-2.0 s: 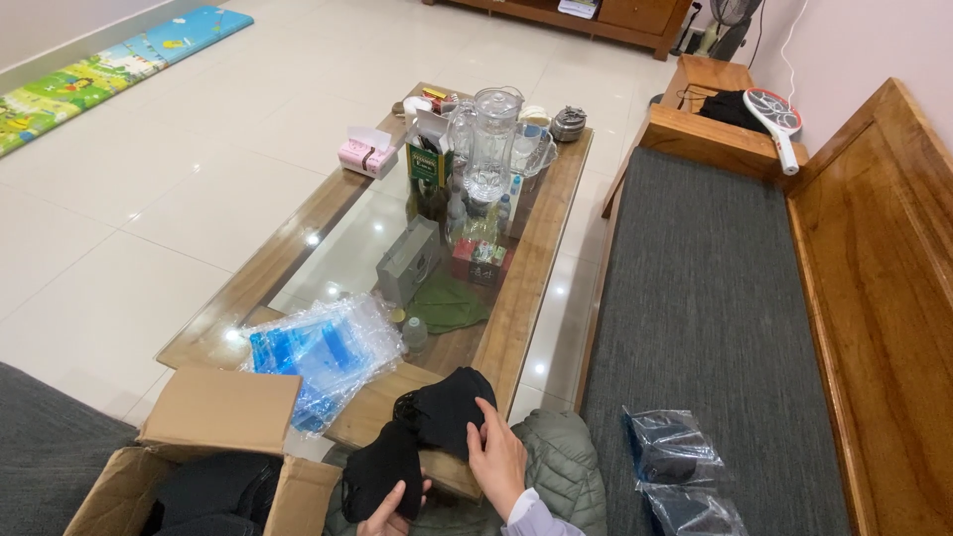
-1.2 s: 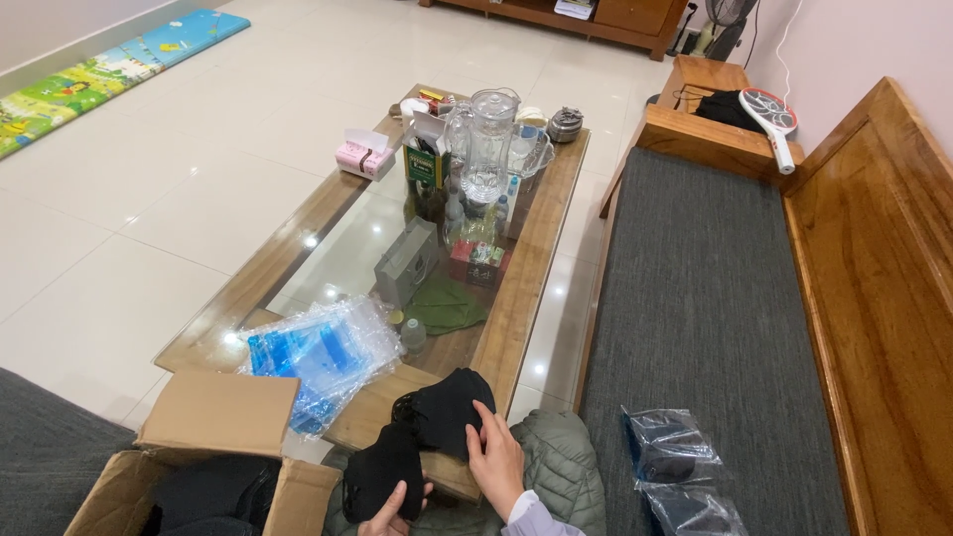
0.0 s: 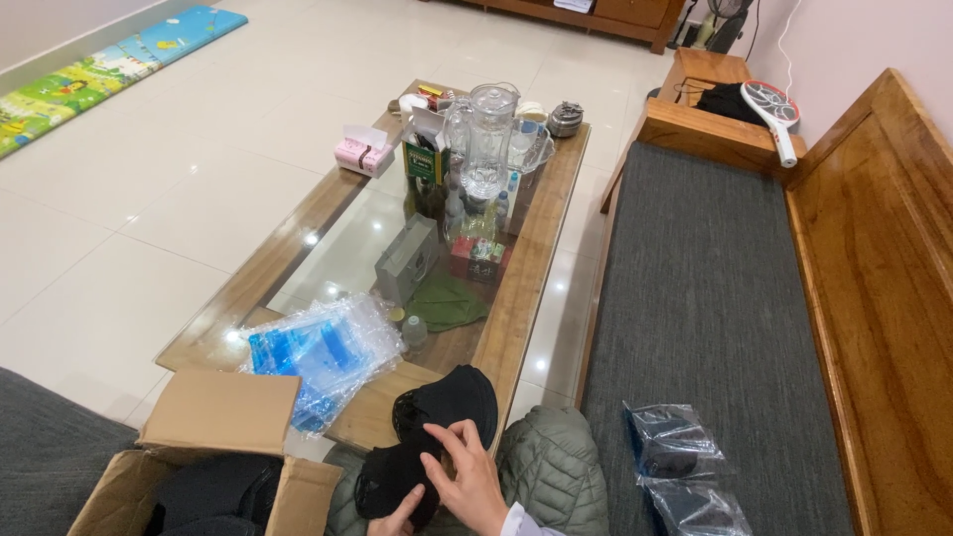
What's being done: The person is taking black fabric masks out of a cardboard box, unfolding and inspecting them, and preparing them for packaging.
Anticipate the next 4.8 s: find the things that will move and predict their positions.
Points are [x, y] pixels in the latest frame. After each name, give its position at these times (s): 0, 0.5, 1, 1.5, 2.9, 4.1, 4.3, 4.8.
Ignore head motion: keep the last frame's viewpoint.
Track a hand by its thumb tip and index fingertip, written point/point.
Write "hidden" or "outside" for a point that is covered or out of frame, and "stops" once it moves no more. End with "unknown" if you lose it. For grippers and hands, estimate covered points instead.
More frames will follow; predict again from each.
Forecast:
left hand: [423, 489]/[416, 480] [428, 489]/[407, 467] [429, 488]/[408, 465] [415, 490]/[413, 482] [407, 476]/[423, 472] [413, 485]/[406, 467] [417, 505]/[415, 480] [416, 484]/[397, 465]
right hand: [425, 454]/[426, 427] [426, 453]/[425, 423] [420, 460]/[426, 453] [420, 475]/[424, 469] [473, 422]/[478, 399] [438, 448]/[440, 426] [420, 470]/[425, 450] [431, 465]/[431, 437]

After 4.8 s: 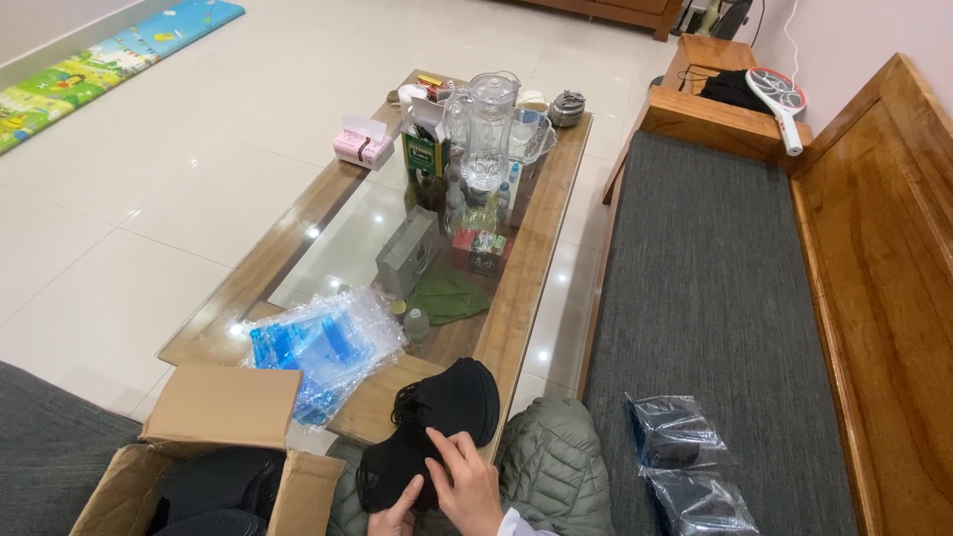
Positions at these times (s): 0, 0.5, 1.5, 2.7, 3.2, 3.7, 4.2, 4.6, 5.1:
left hand: [417, 476]/[398, 458] [411, 469]/[420, 472] [400, 471]/[411, 462] [406, 464]/[418, 460] [435, 476]/[413, 451] [423, 474]/[410, 455] [423, 474]/[412, 459] [398, 468]/[415, 466] [408, 472]/[419, 465]
right hand: [431, 457]/[430, 430] [423, 470]/[423, 461] [472, 414]/[479, 413] [472, 414]/[479, 395] [430, 442]/[432, 417] [420, 463]/[421, 459] [444, 442]/[440, 435] [477, 409]/[482, 401] [477, 414]/[489, 381]

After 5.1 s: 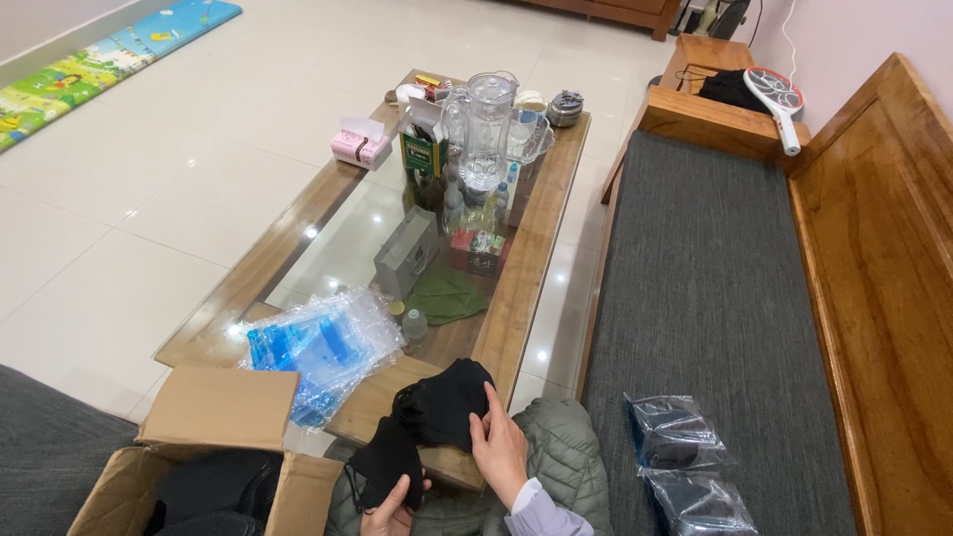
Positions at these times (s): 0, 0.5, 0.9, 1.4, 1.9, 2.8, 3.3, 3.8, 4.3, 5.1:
small bunch of black fabric masks: [386, 466] [387, 464] [410, 467] [399, 473] [398, 461] [384, 463] [397, 456] [401, 455] stops
left hand: [406, 474]/[417, 467] [406, 471]/[403, 456] [428, 477]/[406, 458] [423, 472]/[407, 455] [416, 477]/[399, 451] [396, 472]/[411, 474] [411, 463]/[416, 449] [410, 480]/[415, 459] [415, 462]/[417, 447] [417, 461]/[411, 444]
right hand: [475, 416]/[487, 383] [474, 415]/[477, 386] [431, 439]/[432, 415] [422, 459]/[430, 453] [433, 460]/[433, 454] [476, 410]/[480, 392] [462, 415]/[469, 382] stops

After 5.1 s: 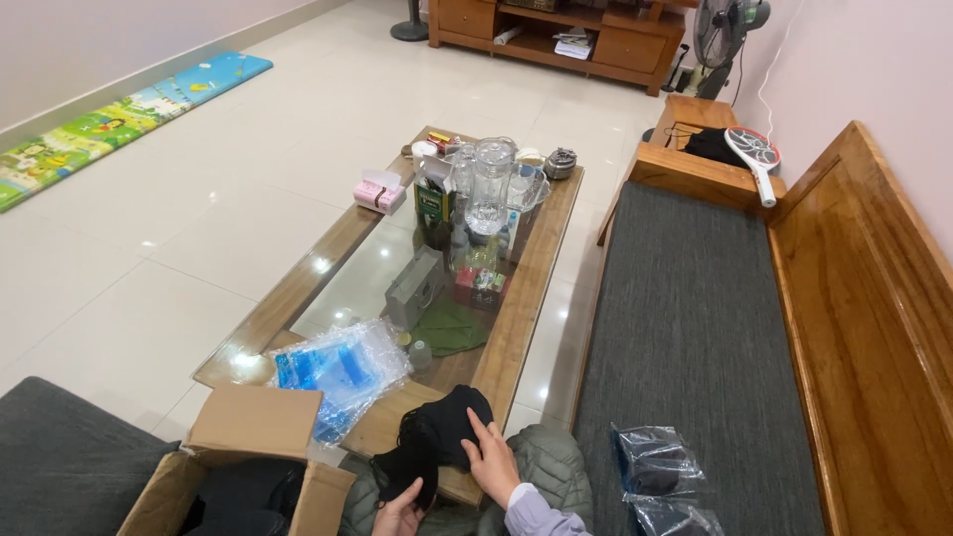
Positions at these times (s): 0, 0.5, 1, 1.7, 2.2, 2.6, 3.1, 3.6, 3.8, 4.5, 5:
small bunch of black fabric masks: [407, 466] [410, 466] [408, 464] [444, 417] hidden hidden hidden hidden hidden hidden hidden
left hand: [420, 476]/[415, 462] [423, 476]/[420, 465] [418, 475]/[423, 469] [421, 485]/[425, 477] [421, 480]/[428, 474] [432, 464]/[439, 462] [438, 448]/[426, 389] [433, 450]/[442, 420] [429, 453]/[446, 417] [431, 453]/[454, 424] [432, 460]/[454, 417]
right hand: [464, 438]/[469, 406] [464, 437]/[468, 406] [427, 471]/[430, 458] [466, 434]/[472, 421] [459, 431]/[483, 397] [456, 437]/[490, 405] [452, 450]/[466, 420] [450, 450]/[453, 427] [456, 452]/[460, 419] [460, 453]/[461, 423] [459, 452]/[461, 428]

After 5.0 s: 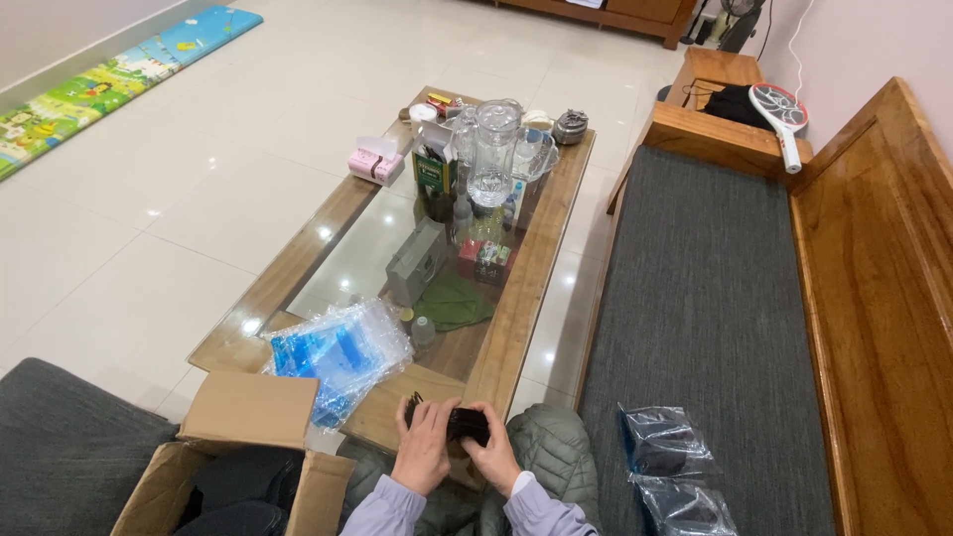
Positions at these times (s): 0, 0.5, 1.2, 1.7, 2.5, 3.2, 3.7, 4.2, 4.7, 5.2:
stack of black fabric masks: [463, 424] [465, 426] [447, 433] [456, 426] [491, 428] [501, 423] [500, 423] [486, 428] [486, 419] [473, 429]
clear plastic bag with blue print: hidden hidden [345, 350] [345, 350] [349, 344] [408, 365] [431, 400] [428, 391] [455, 394] [450, 411]
left hand: [436, 445]/[457, 402] [439, 444]/[462, 402] [444, 423]/[446, 402] [420, 401]/[456, 399] [345, 379]/[349, 377] [388, 397]/[424, 376] [465, 434]/[455, 414] [447, 417]/[449, 416] [478, 434]/[477, 423] [462, 431]/[454, 411]
right hand: [463, 437]/[465, 413] [465, 441]/[465, 413] [452, 436]/[457, 406] [452, 435]/[458, 404] [491, 430]/[495, 413] [503, 428]/[509, 409] [498, 426]/[516, 408] [485, 434]/[488, 420] [484, 411]/[483, 400] [485, 410]/[478, 403]

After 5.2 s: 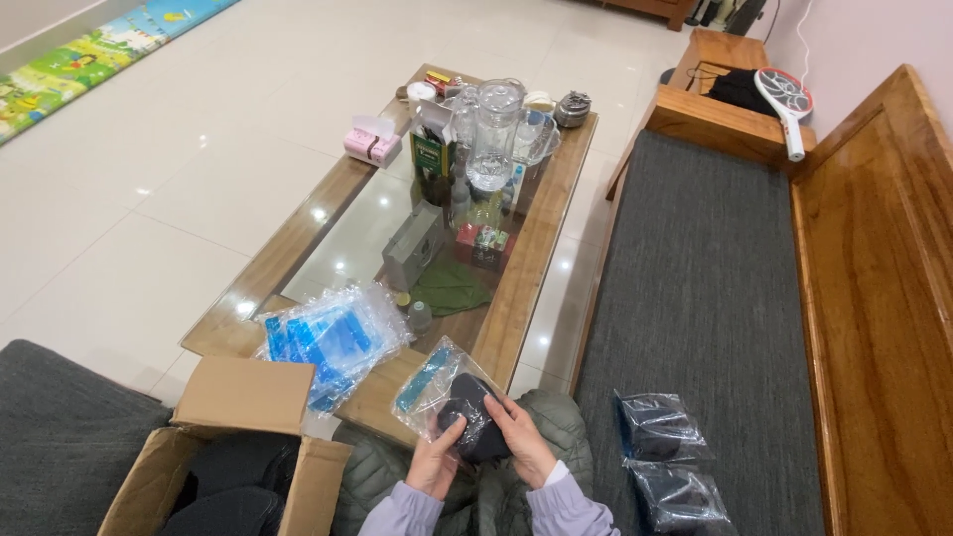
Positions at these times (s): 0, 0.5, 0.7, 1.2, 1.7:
stack of black fabric masks: [474, 417] [485, 406] [459, 437] [449, 425] [471, 419]
clear plastic bag with blue print: [451, 399] [474, 402] [456, 434] [446, 421] [480, 411]
left hand: [462, 418]/[454, 398] [430, 412]/[425, 393] [446, 444]/[453, 419] [435, 426]/[436, 403] [449, 432]/[448, 404]
right hand: [486, 398]/[478, 390] [488, 407]/[495, 383] [462, 438]/[453, 407] [454, 433]/[467, 404] [463, 435]/[477, 389]

